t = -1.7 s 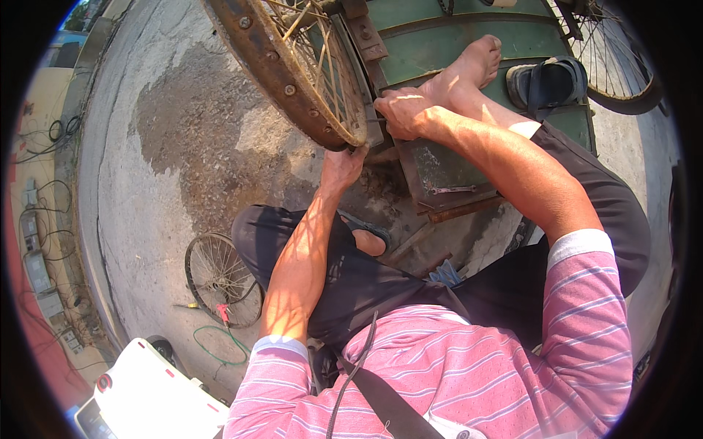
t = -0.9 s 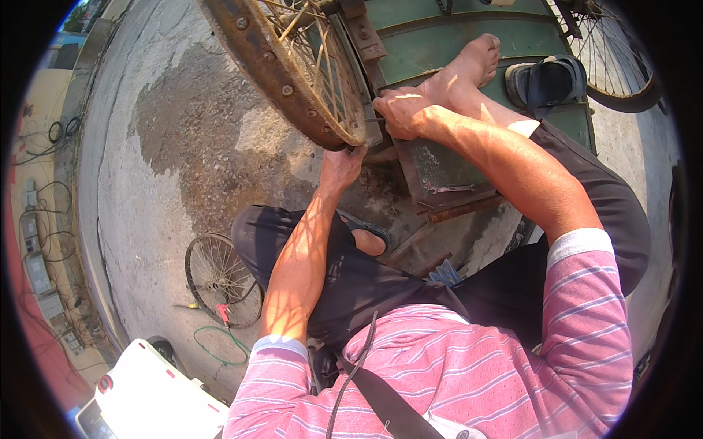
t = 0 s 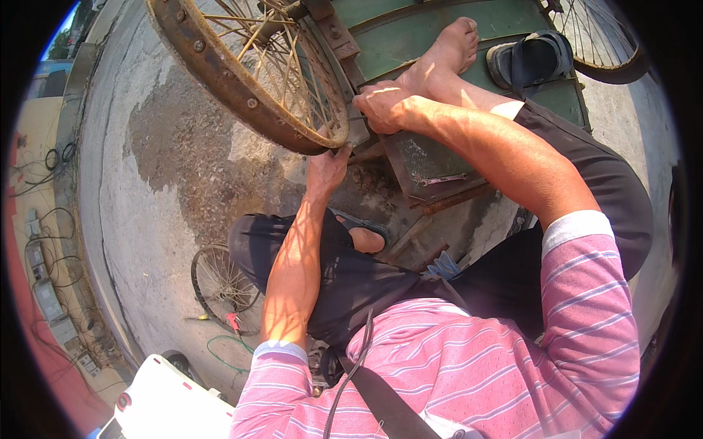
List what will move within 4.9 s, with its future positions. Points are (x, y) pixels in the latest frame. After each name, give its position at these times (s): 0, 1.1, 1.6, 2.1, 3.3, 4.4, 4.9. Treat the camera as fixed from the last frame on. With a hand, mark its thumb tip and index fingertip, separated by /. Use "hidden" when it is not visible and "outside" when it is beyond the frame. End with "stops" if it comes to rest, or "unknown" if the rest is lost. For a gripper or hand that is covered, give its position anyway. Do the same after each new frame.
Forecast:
rusty spoked wheel rim without tire: (266, 64) (270, 65) (281, 33) (287, 27) (260, 68) (256, 86) (250, 81)

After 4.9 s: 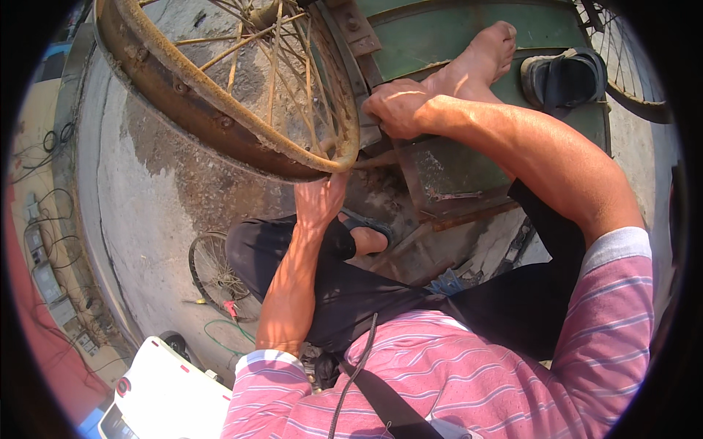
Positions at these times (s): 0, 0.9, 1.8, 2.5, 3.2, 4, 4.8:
rusty spoked wheel rim without tire: (247, 77) (248, 78) (256, 77) (259, 74) (255, 72) (259, 73) (266, 75)
left hand: (349, 158)/(344, 143) (347, 162)/(343, 148) (347, 163)/(348, 152) (350, 158)/(349, 150) (334, 166)/(325, 159) (317, 155)/(319, 139) (312, 146)/(313, 133)

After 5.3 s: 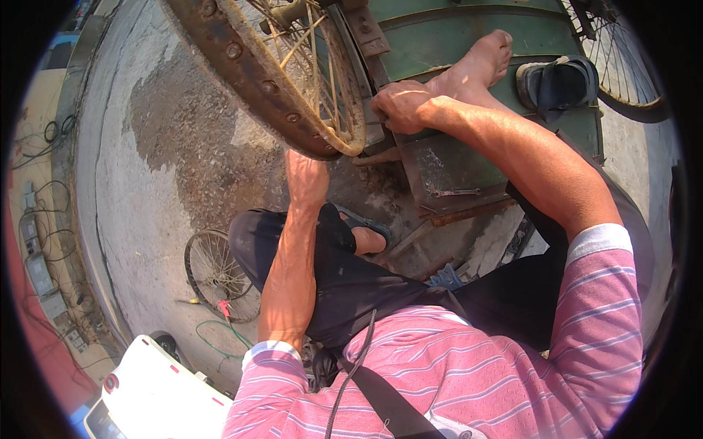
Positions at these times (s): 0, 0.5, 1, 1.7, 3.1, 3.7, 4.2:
rusty spoked wheel rim without tire: (281, 68) (273, 57) (275, 54) (272, 54) (280, 58) stops
left hand: (325, 133)/(329, 129) (300, 131)/(303, 118) (247, 100)/(247, 77) (142, 59)/(172, 32) (268, 124)/(284, 103) (258, 132)/(279, 105) (263, 131)/(282, 105)

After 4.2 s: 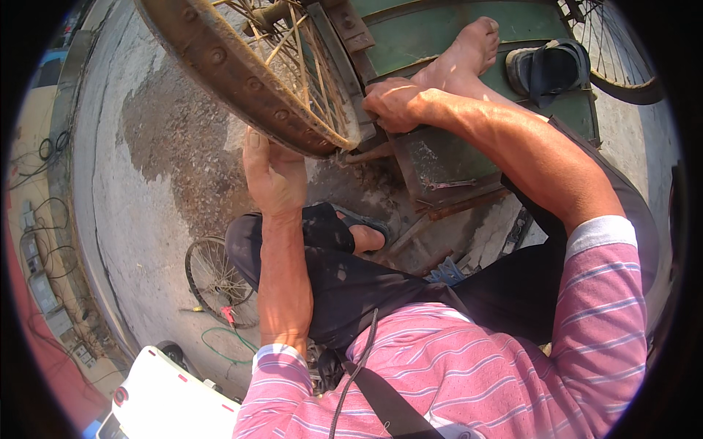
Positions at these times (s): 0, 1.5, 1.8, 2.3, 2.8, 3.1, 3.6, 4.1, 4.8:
left hand: (249, 135)/(267, 108) (247, 133)/(271, 103) (240, 131)/(260, 103) (255, 132)/(268, 103) (291, 122)/(303, 109) (288, 127)/(302, 113) (224, 135)/(243, 104) (312, 124)/(308, 113) (216, 132)/(242, 106)

